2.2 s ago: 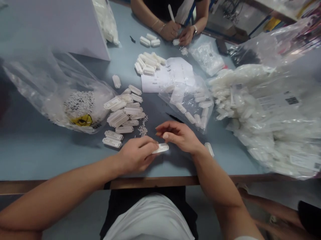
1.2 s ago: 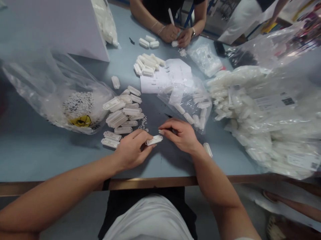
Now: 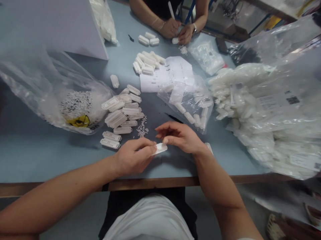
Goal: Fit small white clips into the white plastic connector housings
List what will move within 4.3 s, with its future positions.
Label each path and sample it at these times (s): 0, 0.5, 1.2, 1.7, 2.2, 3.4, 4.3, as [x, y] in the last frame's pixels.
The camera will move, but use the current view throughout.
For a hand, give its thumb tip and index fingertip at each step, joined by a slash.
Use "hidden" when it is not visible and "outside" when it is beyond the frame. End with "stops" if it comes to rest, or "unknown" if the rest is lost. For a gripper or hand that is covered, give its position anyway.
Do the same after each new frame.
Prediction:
white plastic connector housing: [159, 149] [161, 157] [156, 144] [152, 137] stops
left hand: [152, 154]/[156, 153] [155, 156]/[159, 160] [153, 147]/[153, 146] [152, 140]/[148, 138] stops
right hand: [159, 140]/[156, 132] [149, 130]/[148, 132] [161, 129]/[159, 128] [163, 131]/[160, 132] [161, 135]/[158, 137] [164, 125]/[161, 126] [158, 136]/[157, 134]

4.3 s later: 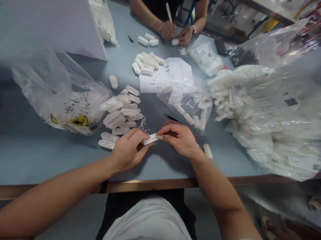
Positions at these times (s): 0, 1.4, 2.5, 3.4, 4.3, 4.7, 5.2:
white plastic connector housing: [151, 139] [150, 137] [149, 136] [149, 137] [160, 157] [159, 155] [157, 149]
left hand: [150, 141]/[149, 140] [149, 141]/[148, 138] [147, 138]/[148, 137] [146, 139]/[149, 138] [152, 160]/[158, 160] [152, 157]/[157, 157] [153, 151]/[155, 151]
right hand: [157, 137]/[156, 135] [162, 126]/[160, 126] [161, 135]/[155, 135] [162, 136]/[153, 136] [148, 130]/[146, 130] [151, 128]/[149, 130] [156, 127]/[152, 129]

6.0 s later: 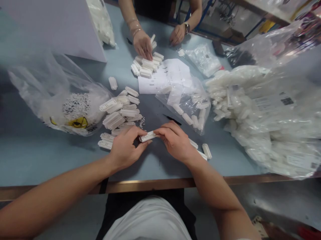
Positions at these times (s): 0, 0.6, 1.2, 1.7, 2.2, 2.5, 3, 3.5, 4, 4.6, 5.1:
white plastic connector housing: [148, 137] [152, 140] [159, 159] [150, 140] [148, 137] [148, 138] [150, 141] [159, 159] [156, 154] [147, 136] [148, 138]
left hand: [149, 138]/[146, 137] [147, 142]/[150, 142] [151, 160]/[157, 161] [151, 143]/[147, 142] [149, 139]/[145, 138] [148, 140]/[146, 139] [146, 143]/[150, 142] [151, 161]/[155, 163] [151, 156]/[153, 156] [147, 138]/[145, 136] [147, 140]/[147, 140]
right hand: [160, 133]/[153, 134] [155, 141]/[152, 135] [149, 131]/[144, 132] [161, 128]/[158, 126] [156, 135]/[156, 135] [154, 138]/[154, 137] [154, 142]/[155, 137] [153, 135]/[152, 130] [154, 128]/[151, 130] [157, 134]/[154, 134] [154, 137]/[151, 139]

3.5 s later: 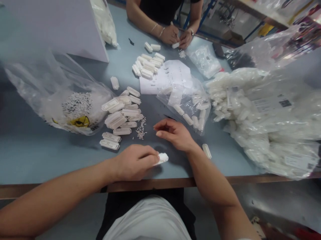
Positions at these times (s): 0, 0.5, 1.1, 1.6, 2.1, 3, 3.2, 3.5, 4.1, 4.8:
white plastic connector housing: [160, 159] [158, 153] [149, 135] [149, 137] [153, 140] [151, 138] [151, 139] [161, 160] [156, 149] [149, 138]
left hand: [152, 160]/[156, 162] [152, 155]/[155, 155] [148, 137]/[146, 136] [149, 139]/[149, 139] [147, 142]/[152, 142] [149, 140]/[149, 139] [149, 141]/[149, 140] [151, 161]/[157, 163] [152, 152]/[154, 150] [149, 140]/[147, 139]
right hand: [154, 135]/[153, 130] [155, 128]/[152, 130] [159, 134]/[156, 134] [156, 136]/[153, 138] [153, 141]/[152, 133] [154, 138]/[154, 133] [155, 136]/[154, 134] [151, 131]/[150, 130] [157, 129]/[154, 129] [159, 136]/[153, 137]

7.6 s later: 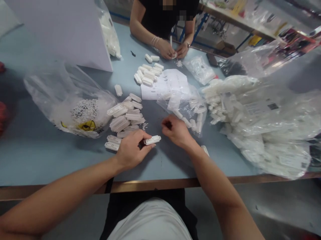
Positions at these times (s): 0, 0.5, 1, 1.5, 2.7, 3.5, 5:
right hand: [162, 126]/[159, 125] [161, 134]/[161, 132] [161, 136]/[156, 138] [163, 138]/[155, 136] [167, 130]/[166, 128] [163, 138]/[156, 138] [155, 140]/[153, 135]

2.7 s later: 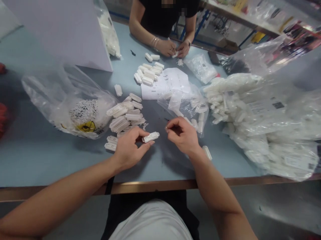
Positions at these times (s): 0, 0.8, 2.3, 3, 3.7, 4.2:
white plastic connector housing: [151, 137] [150, 137] [152, 141] stops
left hand: [152, 140]/[148, 137] [151, 141]/[148, 137] [151, 145]/[151, 140] [151, 144]/[152, 141] stops
right hand: [168, 130]/[167, 128] [164, 139]/[157, 139] [155, 141]/[154, 136] [157, 140]/[155, 139] [158, 142]/[157, 141] [157, 141]/[158, 141]

